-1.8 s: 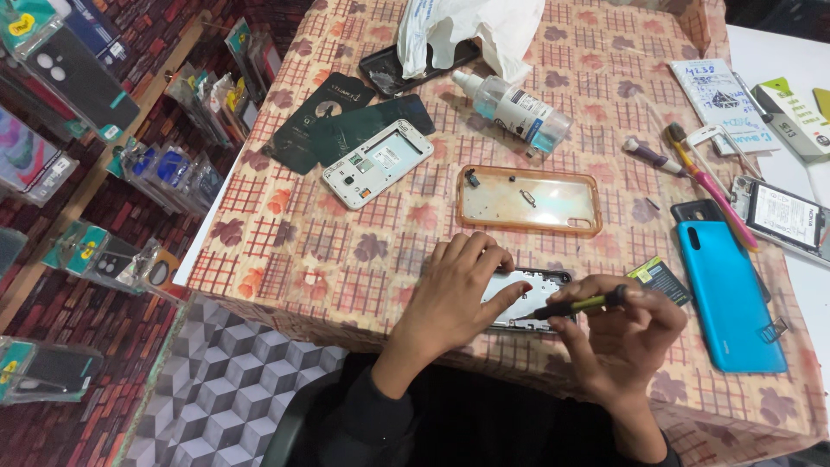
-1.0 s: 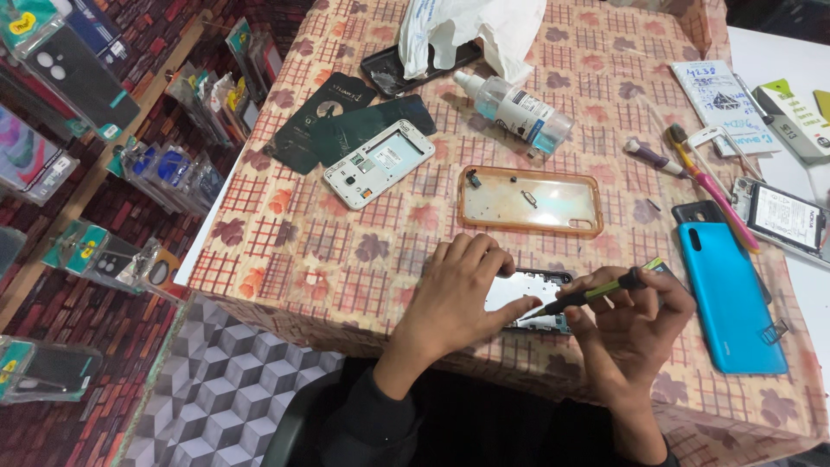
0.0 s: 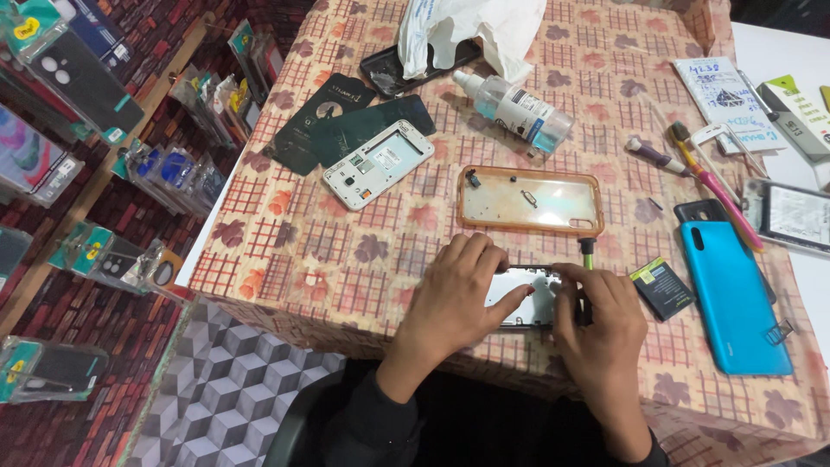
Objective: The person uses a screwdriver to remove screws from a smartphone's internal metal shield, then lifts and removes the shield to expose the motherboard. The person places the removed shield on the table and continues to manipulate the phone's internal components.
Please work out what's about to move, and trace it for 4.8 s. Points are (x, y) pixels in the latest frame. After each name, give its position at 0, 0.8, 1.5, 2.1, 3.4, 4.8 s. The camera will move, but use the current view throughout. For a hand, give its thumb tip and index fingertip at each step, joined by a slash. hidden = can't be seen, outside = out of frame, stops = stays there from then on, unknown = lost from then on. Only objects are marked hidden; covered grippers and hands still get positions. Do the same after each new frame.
black and green screwdriver: (587, 266) (578, 271) (610, 277) (593, 266) (573, 176) (575, 177)
silver metal shield plate: (519, 297) (522, 300) (530, 298) (523, 292) (527, 186) (523, 187)
left hand: (529, 291)/(497, 268) (524, 278)/(494, 271) (531, 296)/(504, 265) (529, 322)/(511, 254) (513, 190)/(523, 168) (495, 189)/(505, 177)
right hand: (565, 284)/(562, 268) (558, 298)/(562, 262) (580, 289)/(588, 254) (568, 287)/(566, 246) (538, 196)/(540, 172) (550, 201)/(556, 182)

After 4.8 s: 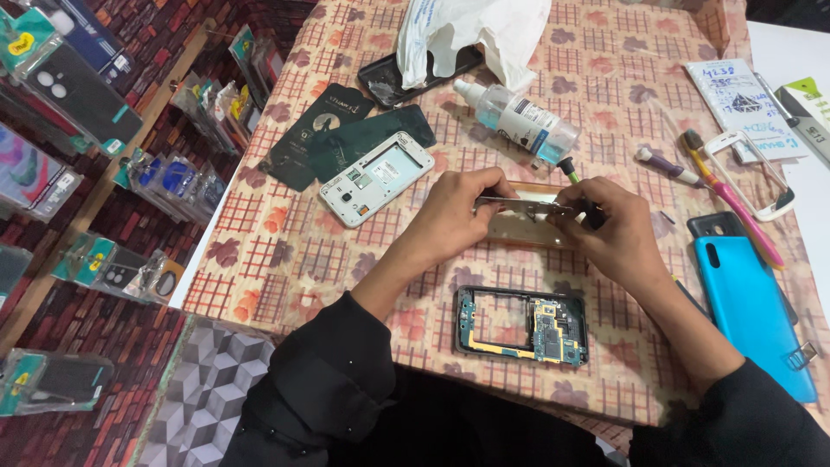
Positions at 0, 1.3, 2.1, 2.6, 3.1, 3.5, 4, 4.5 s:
black and green screwdriver: (581, 195) (574, 201) (581, 194) (593, 195) (588, 195) (596, 199) (590, 199) (618, 191)
silver metal shield plate: (525, 205) (530, 214) (533, 207) (541, 203) (542, 202) (545, 204) (544, 205) (524, 192)
left hand: (496, 207)/(506, 195) (490, 210)/(507, 200) (492, 216)/(505, 203) (527, 246)/(557, 185) (532, 257)/(561, 190) (529, 241)/(566, 194) (527, 227)/(569, 194) (520, 201)/(520, 182)
right hand: (555, 220)/(561, 200) (560, 221)/(551, 205) (562, 221)/(556, 187) (569, 205)/(576, 170) (574, 204)/(576, 175) (581, 210)/(589, 176) (579, 210)/(582, 176) (591, 200)/(587, 186)

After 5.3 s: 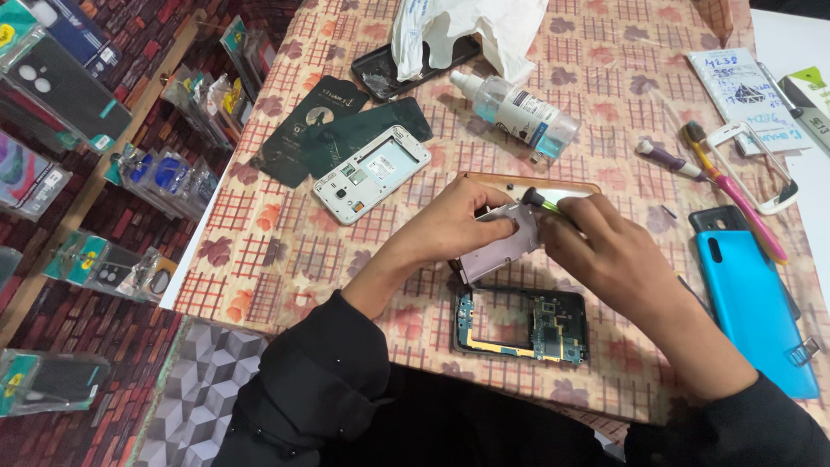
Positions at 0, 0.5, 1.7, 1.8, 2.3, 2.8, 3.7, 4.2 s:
black and green screwdriver: (558, 213) (544, 201) (612, 188) (612, 189) (614, 204) (653, 181) stops
silver metal shield plate: (501, 241) (502, 245) (540, 197) (544, 197) (541, 196) (580, 162) (588, 155) (585, 157)
black phone frame with motherboard: (520, 324) (520, 324) (520, 324) (520, 324) (520, 324) (520, 327) (504, 331) (520, 340)
left hand: (510, 228)/(519, 227) (515, 232)/(522, 229) (512, 192)/(523, 160) (510, 187)/(517, 152) (495, 190)/(497, 133) (522, 305)/(517, 283) (503, 304)/(511, 291) (530, 299)/(530, 286)
right hand: (555, 244)/(548, 222) (544, 245)/(551, 222) (588, 196)/(586, 175) (587, 194)/(587, 182) (592, 197)/(591, 188) (634, 170)/(643, 161) (648, 167)/(654, 163) (644, 169)/(649, 164)

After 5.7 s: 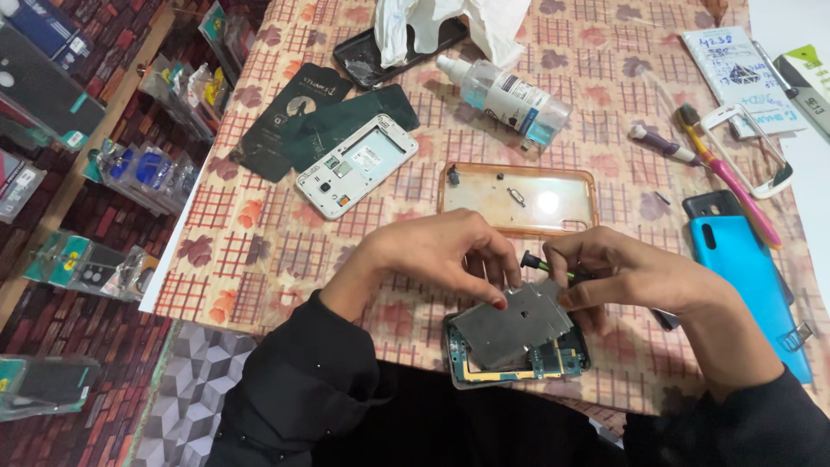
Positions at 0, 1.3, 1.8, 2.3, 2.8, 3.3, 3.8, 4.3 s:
black and green screwdriver: (558, 270) (555, 266) (586, 274) (569, 297) (572, 299) (562, 311) (576, 314) (575, 323)
silver metal shield plate: (512, 326) (502, 335) (495, 334) stops
black phone frame with motherboard: (516, 350) (516, 350) (504, 337) stops
left hand: (496, 305)/(516, 290) (498, 306)/(526, 293) (495, 322)/(507, 299) stops
right hand: (569, 305)/(572, 295) (552, 322)/(532, 282) (562, 302)/(614, 214) (547, 336)/(581, 271) (551, 336)/(587, 271) (553, 346)/(570, 293) (576, 337)/(595, 312) (589, 352)/(615, 314)

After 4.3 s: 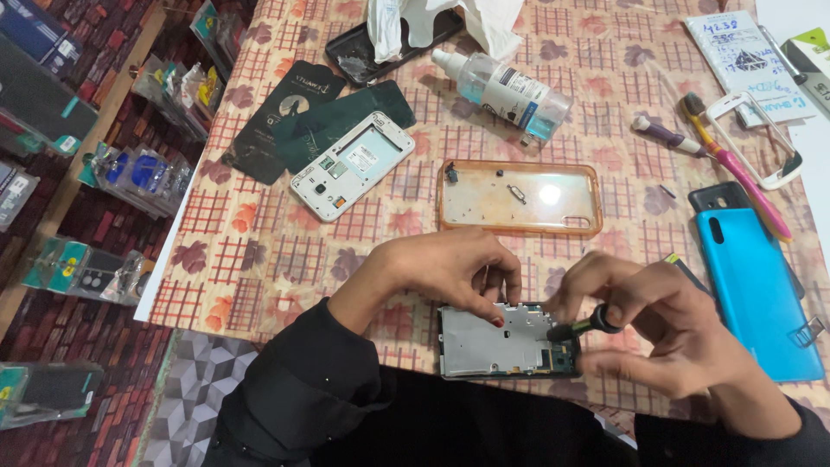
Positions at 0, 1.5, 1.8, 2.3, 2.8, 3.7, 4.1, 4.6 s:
black and green screwdriver: (580, 327) (578, 316) (585, 313) (626, 294) (624, 283) (618, 275) stops
silver metal shield plate: (494, 340) (493, 345) (493, 348) (497, 356) (511, 353) stops
left hand: (495, 327)/(505, 304) (495, 336)/(515, 310) (526, 359)/(539, 330) (543, 350)/(541, 330) (550, 326)/(550, 310) (548, 325)/(551, 303) stops
right hand: (594, 356)/(621, 318) (589, 347)/(613, 304) (596, 331)/(615, 300) (642, 301)/(698, 258) (637, 290)/(693, 239) (626, 282)/(681, 228) stops

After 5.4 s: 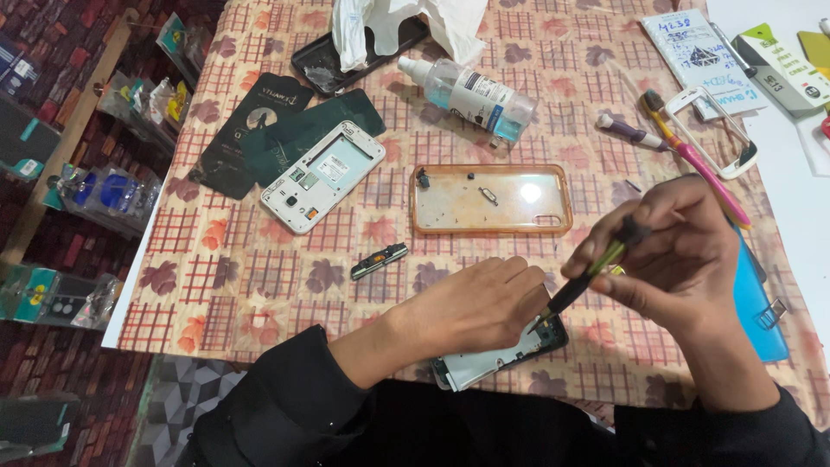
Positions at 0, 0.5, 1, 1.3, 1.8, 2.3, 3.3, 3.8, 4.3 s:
black and green screwdriver: (586, 275) (563, 314) (558, 315) (558, 313) (550, 313) (551, 312) (579, 266) (560, 248) (561, 254)
silver metal shield plate: (490, 355) (491, 353) (489, 353) (490, 353) (487, 356) (489, 356) (487, 353) (500, 316) (488, 301)
black phone frame with motherboard: (499, 349) (498, 349) (497, 348) (496, 348) (495, 350) (495, 349) (491, 349) (507, 325) (508, 327)
left hand: (517, 314)/(525, 299) (515, 318)/(525, 298) (518, 315)/(523, 300) (513, 319)/(520, 302) (517, 335)/(526, 301) (518, 330)/(525, 306) (519, 316)/(521, 296) (510, 274)/(507, 255) (506, 263)/(500, 255)
right hand: (599, 284)/(643, 231) (566, 337)/(580, 308) (563, 338)/(579, 307) (562, 338)/(575, 305) (555, 334)/(568, 299) (555, 333)/(568, 298) (589, 269)/(627, 212) (540, 267)/(529, 238) (530, 266)/(519, 245)

